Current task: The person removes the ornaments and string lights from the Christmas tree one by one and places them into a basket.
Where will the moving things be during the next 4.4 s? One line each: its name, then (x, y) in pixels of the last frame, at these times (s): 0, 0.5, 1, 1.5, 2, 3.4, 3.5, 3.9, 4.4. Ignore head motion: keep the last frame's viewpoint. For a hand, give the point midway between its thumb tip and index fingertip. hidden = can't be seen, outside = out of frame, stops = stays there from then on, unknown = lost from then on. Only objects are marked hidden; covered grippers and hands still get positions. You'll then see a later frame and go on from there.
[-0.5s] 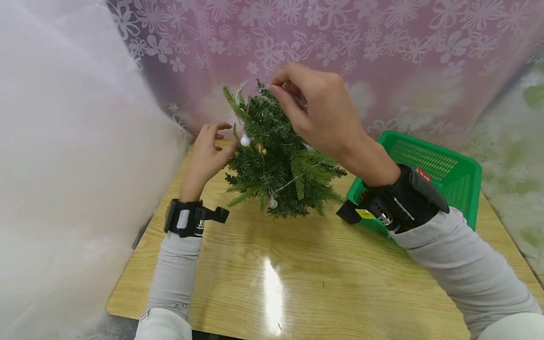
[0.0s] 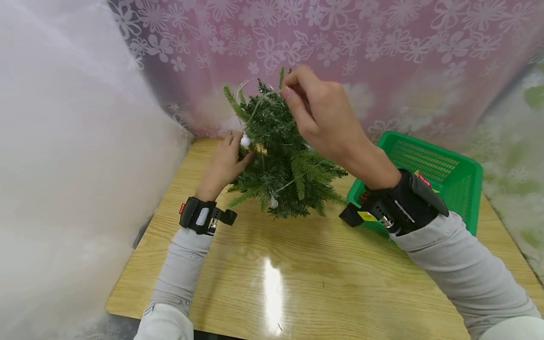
small artificial Christmas tree: (281, 154) (291, 151) (293, 152) (298, 148) (299, 146) stops
white string lights: (246, 136) (263, 142) (265, 147) (273, 147) (277, 147) (287, 150) (290, 152) (302, 158) (299, 160)
left hand: (253, 142) (257, 157) (260, 160) (263, 159) (259, 151) (244, 153) (244, 156) (251, 164) (262, 178)
right hand: (288, 94) (293, 94) (294, 109) (299, 112) (309, 113) (322, 117) (324, 116) (329, 113) (314, 119)

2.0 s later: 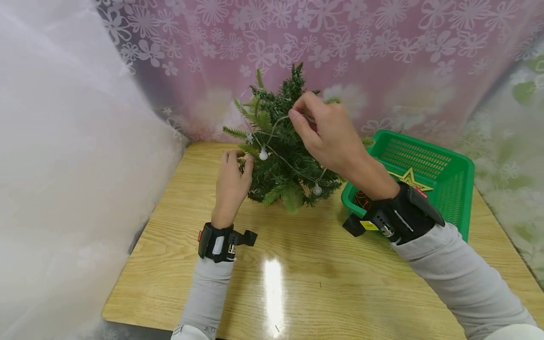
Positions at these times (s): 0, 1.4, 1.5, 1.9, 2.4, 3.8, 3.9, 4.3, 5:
white string lights: (265, 149) (275, 153) (278, 154) (290, 160) (287, 162) (286, 161) (286, 159) (286, 152) (276, 157)
left hand: (251, 153) (235, 156) (236, 159) (242, 167) (253, 181) (242, 156) (239, 148) (249, 145) (244, 152)
right hand: (296, 115) (309, 119) (311, 118) (314, 115) (300, 121) (287, 132) (288, 130) (292, 122) (266, 128)

